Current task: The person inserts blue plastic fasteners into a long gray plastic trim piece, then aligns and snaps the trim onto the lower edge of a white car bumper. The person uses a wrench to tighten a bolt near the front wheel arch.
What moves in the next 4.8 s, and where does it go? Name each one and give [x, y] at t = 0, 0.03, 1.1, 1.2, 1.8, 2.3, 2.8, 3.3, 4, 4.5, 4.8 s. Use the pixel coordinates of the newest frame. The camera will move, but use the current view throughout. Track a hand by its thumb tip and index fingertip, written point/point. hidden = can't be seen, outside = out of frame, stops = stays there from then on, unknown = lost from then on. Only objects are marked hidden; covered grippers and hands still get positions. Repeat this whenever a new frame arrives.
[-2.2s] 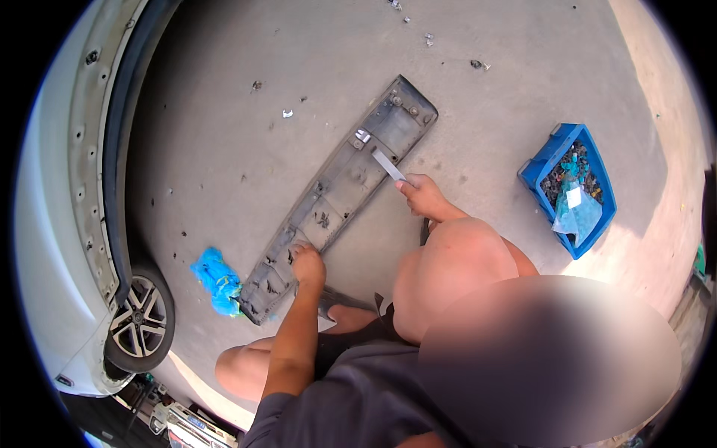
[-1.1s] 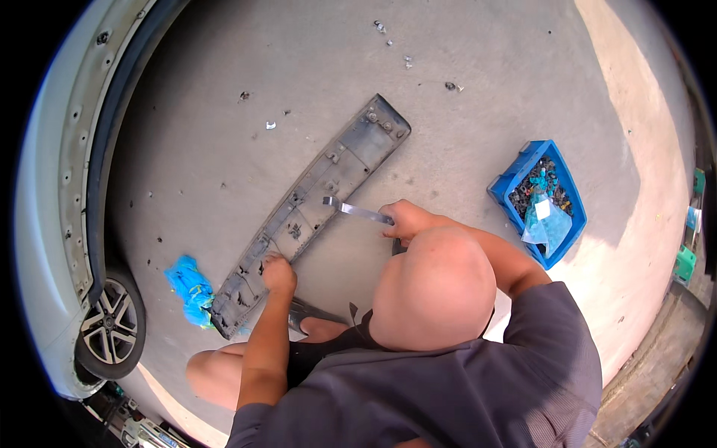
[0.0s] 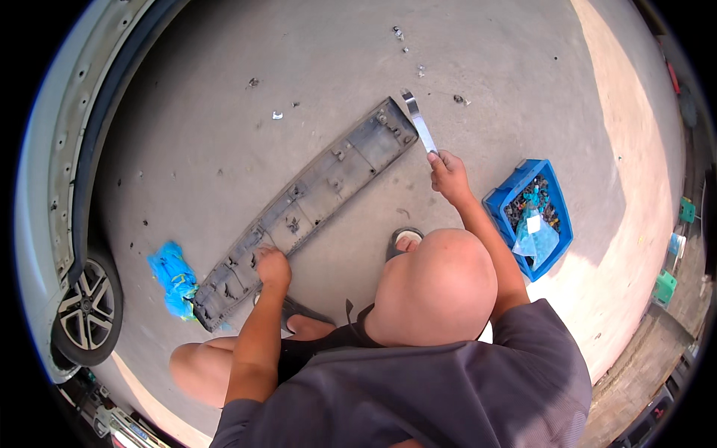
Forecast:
flat metal pry tool: [422, 128] [422, 128] [364, 181] [363, 193] [433, 186] stops
handful of blue plastic fasteners: hidden hidden hidden hidden hidden hidden [550, 211] [421, 194] [396, 185] [392, 190] [382, 195]
left hand: [278, 259]/[269, 249] [278, 260]/[269, 251] [277, 259]/[267, 249] [276, 257]/[269, 249] [273, 260]/[267, 251] [273, 262]/[266, 253] [280, 251]/[270, 242] [403, 155]/[427, 157] [388, 166]/[404, 162] [384, 172]/[392, 169] [375, 176]/[386, 176]
right hand: [434, 153]/[436, 166] [428, 156]/[432, 168] [392, 193]/[396, 201] [395, 196]/[398, 204] [534, 189]/[538, 189] [515, 194]/[533, 188] [554, 201]/[553, 202] [423, 170]/[414, 168] [405, 171]/[396, 168] [384, 194]/[381, 178] [397, 186]/[392, 188]

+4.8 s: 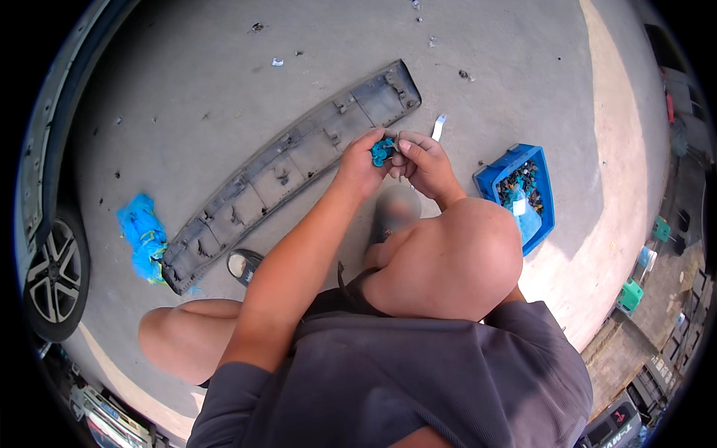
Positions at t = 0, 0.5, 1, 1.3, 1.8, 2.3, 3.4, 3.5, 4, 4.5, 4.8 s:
long gray plastic trim piece: [290, 161] [290, 161] [290, 161] [290, 161] [297, 154] [296, 156] [303, 157] [305, 158] [299, 156] [274, 141] [248, 145]
handful of blue plastic fasteners: [383, 151] [356, 186] [351, 182] [352, 183] hidden hidden hidden hidden hidden hidden hidden
blue plastic fastener: hidden hidden hidden hidden [398, 99] [395, 97] [399, 94] [399, 93] [394, 88] [366, 60] [348, 37]
left hand: [378, 131]/[389, 132] [366, 166]/[372, 172] [357, 158]/[364, 164] [354, 157]/[363, 163] [274, 158]/[262, 156] [250, 165]/[240, 166] [249, 178]/[238, 181] [249, 178]/[238, 181] [246, 177]/[235, 180] [219, 184]/[209, 189] [194, 205]/[181, 207]
right hand: [403, 142]/[396, 144] [516, 170]/[517, 172] [359, 175]/[354, 185] [359, 169]/[360, 173] [398, 101]/[403, 102] [396, 99]/[400, 102] [396, 96]/[403, 96] [395, 96]/[402, 98] [391, 92]/[401, 83] [366, 63]/[381, 41] [347, 48]/[354, 29]

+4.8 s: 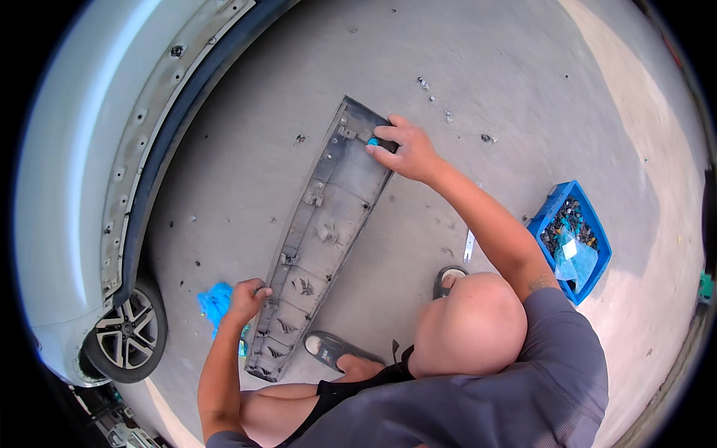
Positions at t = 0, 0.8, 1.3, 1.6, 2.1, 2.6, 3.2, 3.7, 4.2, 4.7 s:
long gray plastic trim piece: [315, 241] [350, 249] [347, 249] [354, 276] [320, 272] [304, 282] [300, 286] [291, 286] [284, 279] [280, 278]
handful of blue plastic fasteners: hidden hidden hidden [300, 262] [261, 218] [250, 276] hidden hidden hidden [250, 193]
blue plastic fastener: [373, 142] [408, 190] [403, 186] [410, 220] [364, 209] [347, 211] [326, 221] [313, 220] [310, 207] [309, 207]
blue plastic fastener: hidden hidden hidden hidden hidden [253, 239] [281, 199] [282, 195] [276, 181] [271, 181]
left hand: [272, 291]/[260, 292] [315, 299]/[291, 298] [314, 290]/[306, 280] [317, 262]/[312, 262] [244, 186]/[279, 186] [257, 243]/[260, 220] [278, 215]/[285, 188] [273, 212]/[258, 200] [269, 199]/[259, 182] [269, 198]/[268, 177]
right hand: [374, 153]/[376, 133] [392, 198]/[409, 177] [408, 197]/[412, 160] [397, 173]/[383, 159] [341, 158]/[337, 157] [309, 152]/[308, 146] [321, 198]/[308, 177] [310, 193]/[304, 194] [315, 177]/[327, 196] [321, 183]/[318, 193]

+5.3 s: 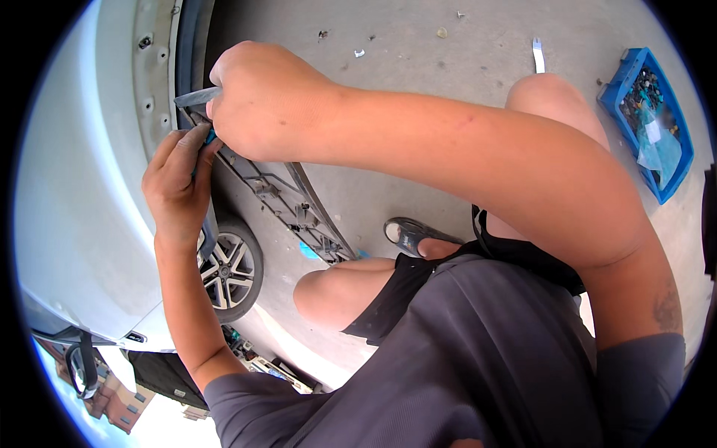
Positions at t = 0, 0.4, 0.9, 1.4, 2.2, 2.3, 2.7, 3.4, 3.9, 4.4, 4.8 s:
long gray plastic trim piece: [282, 198] [282, 201] [267, 193] [277, 204] [288, 205] [288, 204] [292, 179] [288, 193] [281, 180] [287, 184] [273, 170]
handful of blue plastic fasteners: [211, 164] [217, 178] [224, 193] hidden hidden hidden hidden hidden hidden [265, 223] [283, 223]
blue plastic fastener: [256, 135] [269, 137] [283, 139] [273, 144] hidden hidden hidden hidden [262, 101] [263, 98] [225, 59]
blue plastic fastener: [210, 136] [226, 141] [247, 146] [259, 136] [286, 121] [286, 122] [298, 119] [279, 122] [239, 107] [241, 106] [227, 48]
left hand: [211, 143]/[207, 126] [227, 149]/[223, 135] [246, 176]/[243, 171] [268, 162]/[250, 181] [279, 162]/[265, 178] [279, 161]/[265, 177] [289, 162]/[270, 179] [273, 152]/[261, 168] [220, 131]/[238, 133] [252, 199]/[265, 189] [274, 200]/[284, 187]
right hand: [221, 115]/[250, 123] [236, 120]/[257, 124] [261, 124]/[255, 108] [269, 138]/[289, 106] [289, 134]/[316, 132] [289, 134]/[315, 133] [302, 136]/[321, 130] [282, 133]/[298, 114] [268, 124]/[288, 111] [275, 115]/[282, 115] [246, 70]/[253, 75]

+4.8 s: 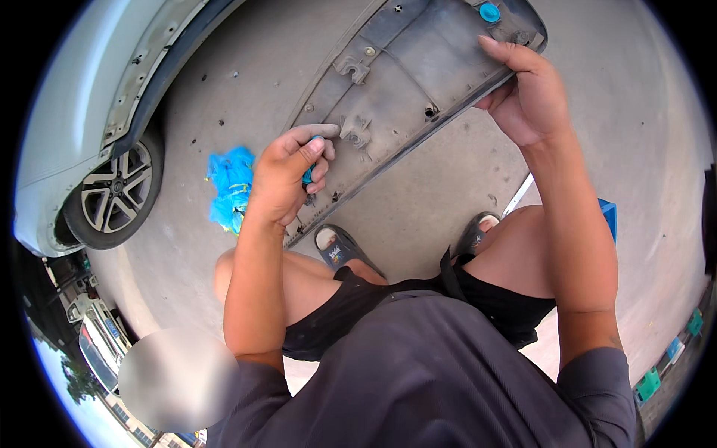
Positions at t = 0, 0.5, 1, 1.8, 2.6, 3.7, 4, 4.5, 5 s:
long gray plastic trim piece: [375, 112] [368, 105] [389, 72] [422, 58] [440, 52] [443, 84] [436, 81] [431, 93] [441, 91]
handful of blue plastic fasteners: [308, 172] [319, 153] [331, 133] [330, 114] hidden hidden [338, 118] [335, 101] hidden
blue plastic fastener: [490, 12] [584, 19] [584, 15] [606, 26] [576, 17] [605, 52] [588, 49] [598, 66] [594, 70]
blue plastic fastener: outside outside outside outside hidden hidden [560, 3] stops
blue plastic fastener: hidden hidden [355, 120] [368, 95] [364, 91] [386, 106] [402, 97] [381, 122] [384, 125]
blue plastic fastener: hidden hidden hidden hidden hidden hidden hidden [355, 70] [385, 53]
left hand: [326, 140]/[337, 134] [373, 147]/[378, 149] [364, 131]/[366, 117] [376, 102]/[362, 98] [358, 92]/[355, 113] [385, 122]/[359, 137] [352, 70]/[369, 84] [349, 51]/[381, 52] [396, 60]/[382, 65]
right hand: [495, 39]/[478, 42] [585, 43]/[564, 26] [582, 41]/[564, 25] [589, 57]/[576, 30] [511, 65]/[507, 86] [518, 95]/[511, 103] [502, 93]/[500, 100] [501, 122]/[492, 117] [499, 130]/[493, 121]

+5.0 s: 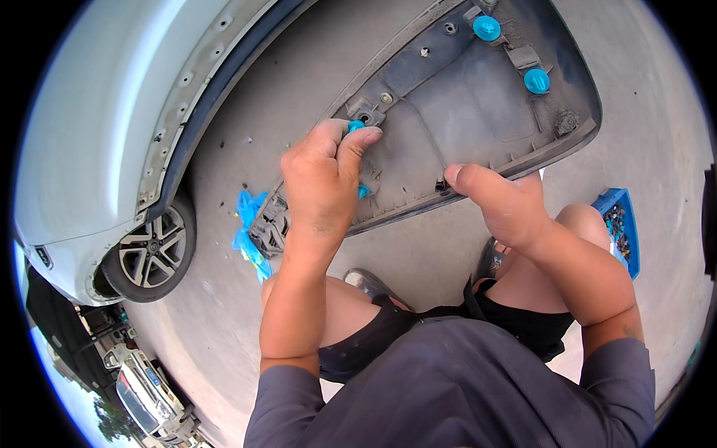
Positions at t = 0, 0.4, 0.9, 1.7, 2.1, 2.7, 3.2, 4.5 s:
long gray plastic trim piece: [403, 151] [407, 159] [409, 159] [408, 175] [396, 130] [379, 126] [389, 123] [391, 132]
handful of blue plastic fasteners: hidden hidden hidden hidden [289, 187] [296, 176] [302, 167] hidden
blue plastic fastener: [537, 81] [536, 98] [535, 101] [538, 140] [539, 49] [528, 24] [529, 35] [531, 42]
blue plastic fastener: [486, 28] [487, 44] [488, 47] [490, 77] [500, 13] outside outside [487, 4]
blue plastic fastener: [363, 192] [365, 192] [366, 195] [366, 209] [386, 152] [376, 143] [373, 148] [370, 156]
blue plastic fastener: [356, 127] [358, 133] [359, 138] [361, 147] [397, 84] [382, 71] [379, 78] [379, 85]
blue plastic fastener: hidden hidden hidden hidden [290, 163] [308, 149] [318, 142] [315, 150]
left hand: [365, 131]/[357, 137] [366, 136]/[352, 149] [367, 131]/[365, 167] [366, 152]/[340, 172] [294, 150]/[306, 149] [314, 151]/[306, 138] [322, 146]/[314, 148] [322, 147]/[313, 171]
right hand: [458, 172]/[455, 163] [460, 183]/[452, 159] [457, 188]/[449, 161] [447, 215]/[435, 207] [481, 121]/[472, 121] [476, 103]/[465, 103] [468, 116]/[461, 112] [464, 130]/[461, 121]

